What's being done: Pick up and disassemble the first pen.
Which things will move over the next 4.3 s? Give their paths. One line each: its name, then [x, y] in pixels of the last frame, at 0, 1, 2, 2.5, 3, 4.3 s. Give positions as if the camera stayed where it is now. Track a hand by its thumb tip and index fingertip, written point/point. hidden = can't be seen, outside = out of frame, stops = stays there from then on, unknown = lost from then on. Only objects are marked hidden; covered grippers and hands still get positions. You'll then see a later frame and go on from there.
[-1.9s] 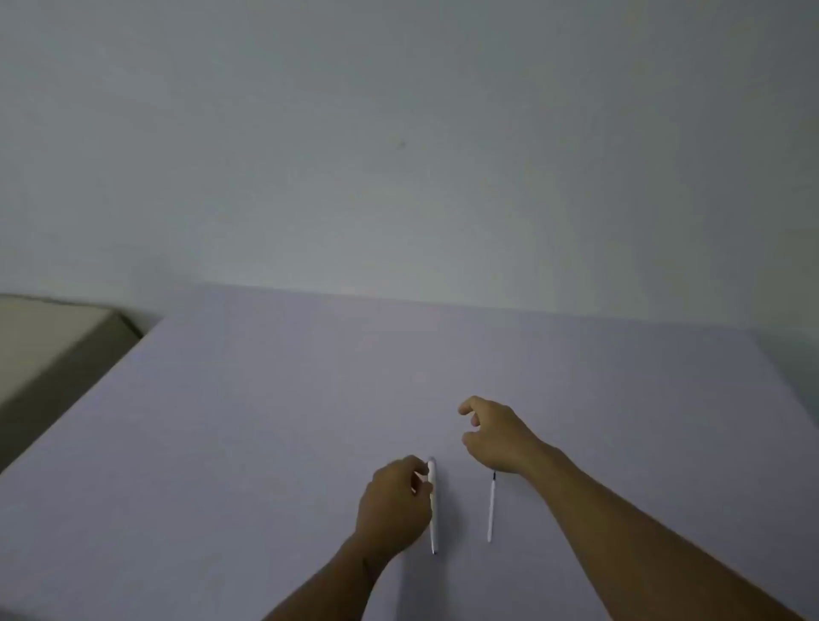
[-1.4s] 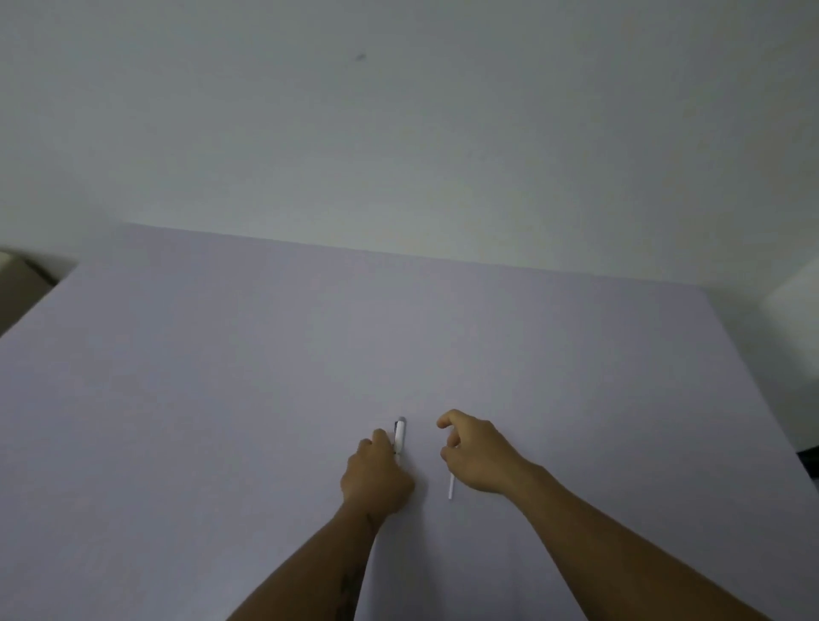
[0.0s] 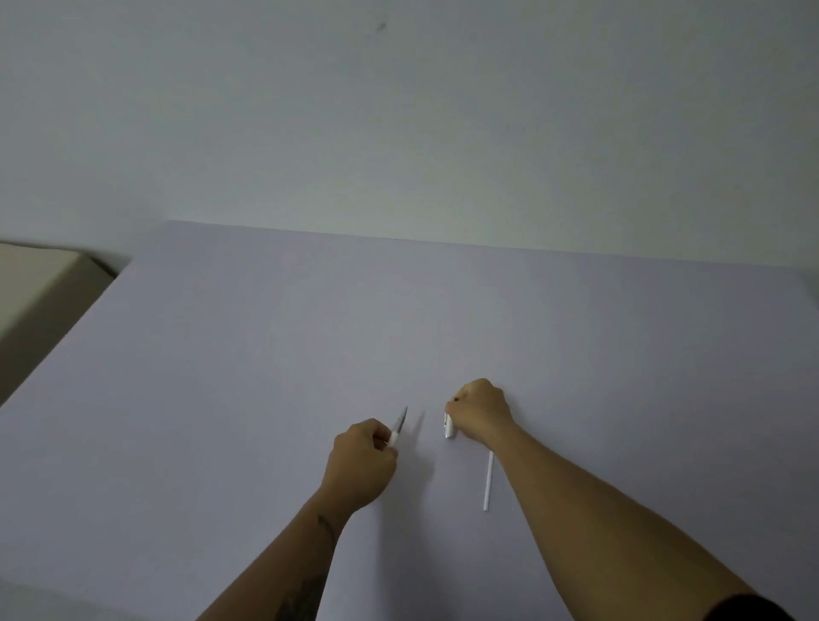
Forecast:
white pen barrel: [392, 442] [408, 453] [410, 446] [407, 449] [415, 449] [363, 477]
silver pen tip cone: [401, 420] [422, 435] [428, 437] [428, 438] [437, 429] [402, 438]
left hand: [389, 446]/[392, 442] [410, 463]/[410, 453] [409, 450]/[413, 455] [405, 450]/[411, 454] [412, 452]/[419, 458] [377, 454]/[383, 471]
right hand: [462, 416]/[454, 425] [443, 441]/[432, 444] [437, 422]/[428, 431] [436, 432]/[429, 438] [442, 431]/[424, 421] [409, 436]/[396, 429]

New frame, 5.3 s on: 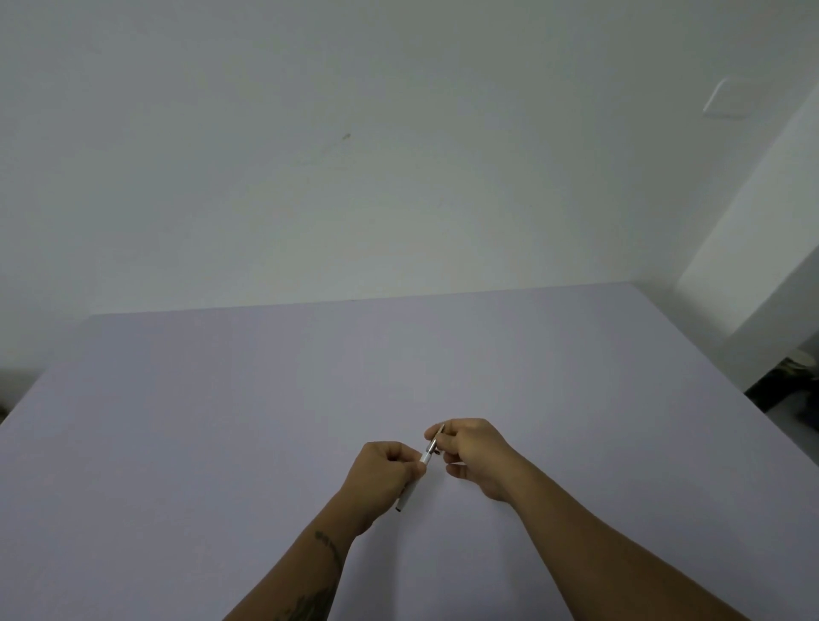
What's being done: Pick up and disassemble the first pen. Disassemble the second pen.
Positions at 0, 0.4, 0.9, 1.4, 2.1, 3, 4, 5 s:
silver pen tip cone: [435, 442] [432, 444] [429, 444] [431, 444] [430, 441] [430, 441] [474, 428] [461, 443]
right hand: [442, 441]/[425, 440] [434, 440]/[429, 446] [436, 436]/[429, 442] [437, 437]/[428, 440] [430, 433]/[429, 440] [429, 436]/[425, 442] [477, 423]/[470, 431] [474, 442]/[476, 454]

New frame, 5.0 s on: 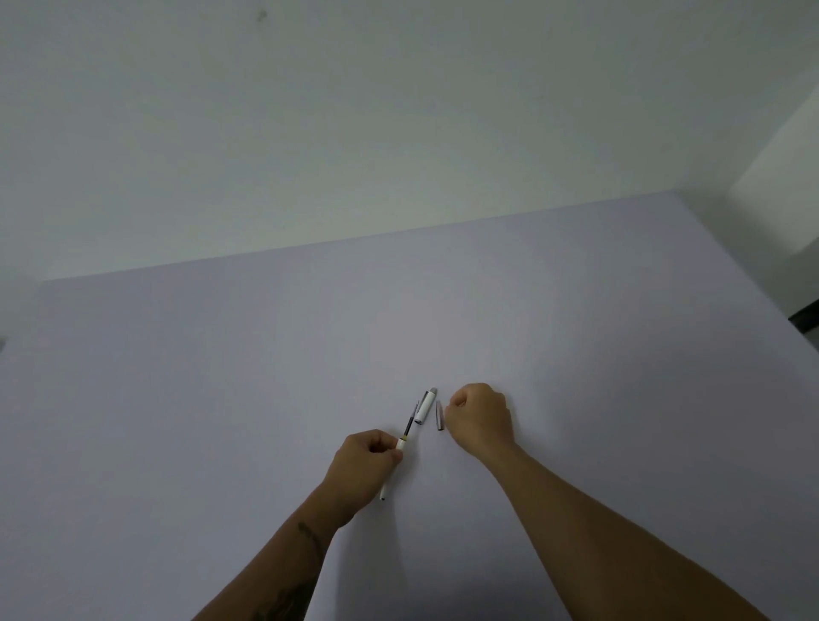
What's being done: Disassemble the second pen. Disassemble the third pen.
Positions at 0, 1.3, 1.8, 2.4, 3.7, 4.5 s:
white pen barrel: [393, 469] [438, 461] [431, 464] [404, 475] [407, 455] [401, 458]
white pen refill: [487, 439] [487, 439] [487, 439] [477, 426] [420, 428] [404, 420]
clear refill with black ink: [408, 428] [514, 433] [513, 429] stops
left hand: [398, 452]/[402, 457] [443, 443]/[446, 448] [433, 448]/[439, 455] [407, 463]/[409, 472] [401, 463]/[413, 459] [400, 453]/[407, 446]
right hand: [458, 411]/[459, 427] [517, 433]/[514, 432] [504, 422]/[510, 425] [488, 450]/[489, 424] [425, 421]/[422, 433] [443, 406]/[452, 395]

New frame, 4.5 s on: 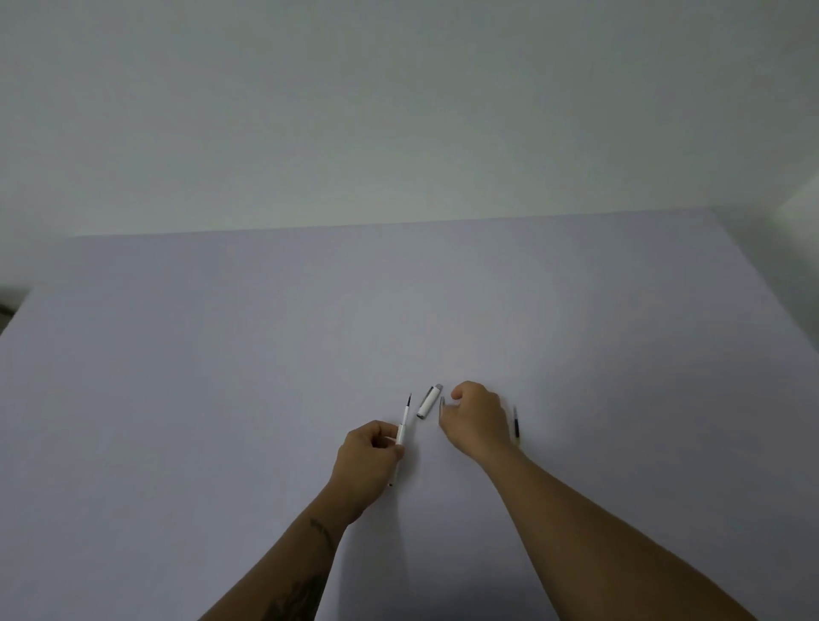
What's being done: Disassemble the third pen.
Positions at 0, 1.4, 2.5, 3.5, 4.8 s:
white pen barrel: [398, 452] [372, 453] [382, 462] [381, 454] [369, 455]
silver pen tip cone: [442, 406] [402, 422] [405, 439] [400, 432] [390, 418]
white pen refill: [406, 414] [388, 434] hidden hidden hidden
left hand: [398, 447]/[405, 440] [366, 461]/[384, 452] [373, 467]/[391, 463] [374, 463]/[390, 459] [365, 457]/[379, 449]
right hand: [447, 404]/[456, 394] [416, 421]/[404, 416] [400, 424]/[412, 442] [408, 427]/[398, 431] [395, 415]/[383, 416]

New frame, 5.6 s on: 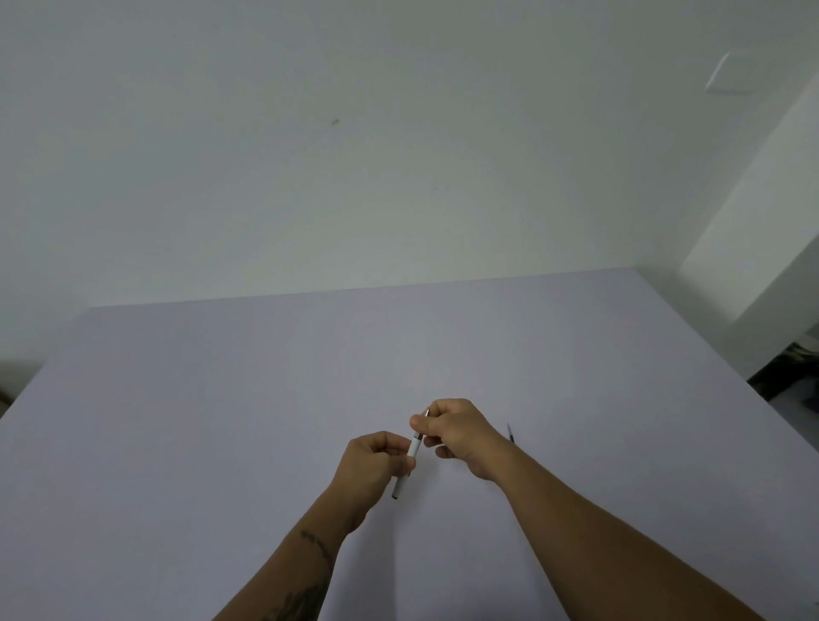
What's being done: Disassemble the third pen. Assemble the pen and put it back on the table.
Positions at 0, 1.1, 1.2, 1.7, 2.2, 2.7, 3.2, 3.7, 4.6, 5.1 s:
white pen barrel: [406, 467] [413, 440] [414, 439] [411, 438] [410, 443] [410, 448] [404, 449] [399, 443] [383, 449] [386, 444]
white pen cap with clip: hidden [432, 430] [432, 430] [432, 430] [432, 430] [432, 430] [432, 430] [438, 415] [415, 382] [400, 406]
silver pen tip cone: [422, 425] [423, 427] [422, 426] [424, 420] [423, 423] [423, 430] [417, 429] [407, 420] [393, 427] hidden
left hand: [409, 464]/[414, 455] [410, 450]/[414, 446] [411, 448]/[415, 444] [409, 445]/[411, 440] [408, 451]/[411, 446] [406, 457]/[412, 453] [400, 457]/[407, 453] [395, 455]/[406, 444] [381, 466]/[389, 451] [385, 458]/[390, 445]
right hand: [412, 419]/[419, 428] [421, 414]/[426, 427] [417, 412]/[432, 427] [424, 416]/[414, 417] [425, 427]/[412, 423] [425, 430]/[416, 432] [443, 444]/[434, 434] [442, 416]/[448, 417] [415, 395]/[413, 389] [404, 413]/[398, 406]

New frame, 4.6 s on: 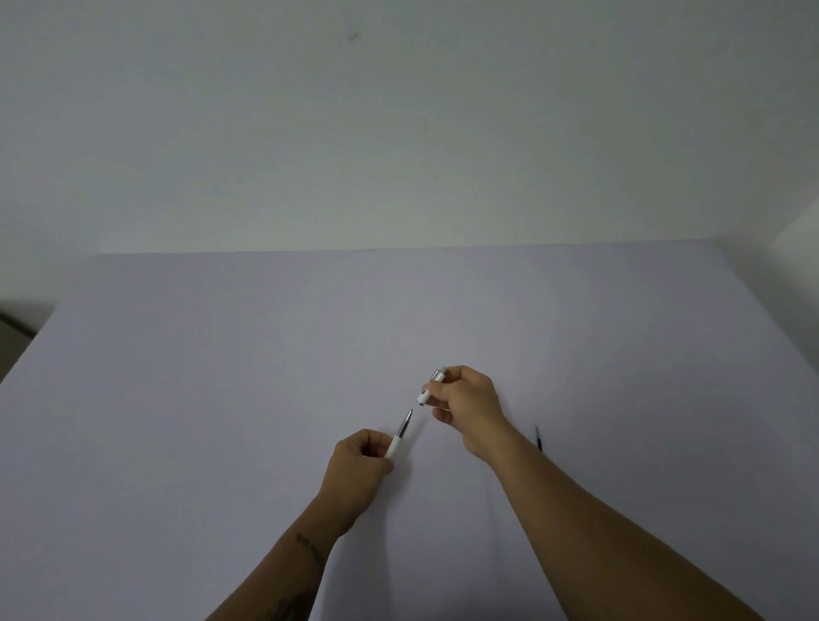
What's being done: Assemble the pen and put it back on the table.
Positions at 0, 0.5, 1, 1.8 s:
white pen barrel: [392, 448] [394, 448] [401, 440] [457, 505]
white pen cap with clip: [431, 387] [410, 419] [418, 408] [442, 445]
left hand: [388, 467]/[397, 451] [392, 464]/[398, 450] [401, 453]/[400, 438] [397, 492]/[379, 439]
right hand: [431, 391]/[430, 384] [417, 413]/[411, 407] [413, 416]/[410, 412] [446, 455]/[450, 451]

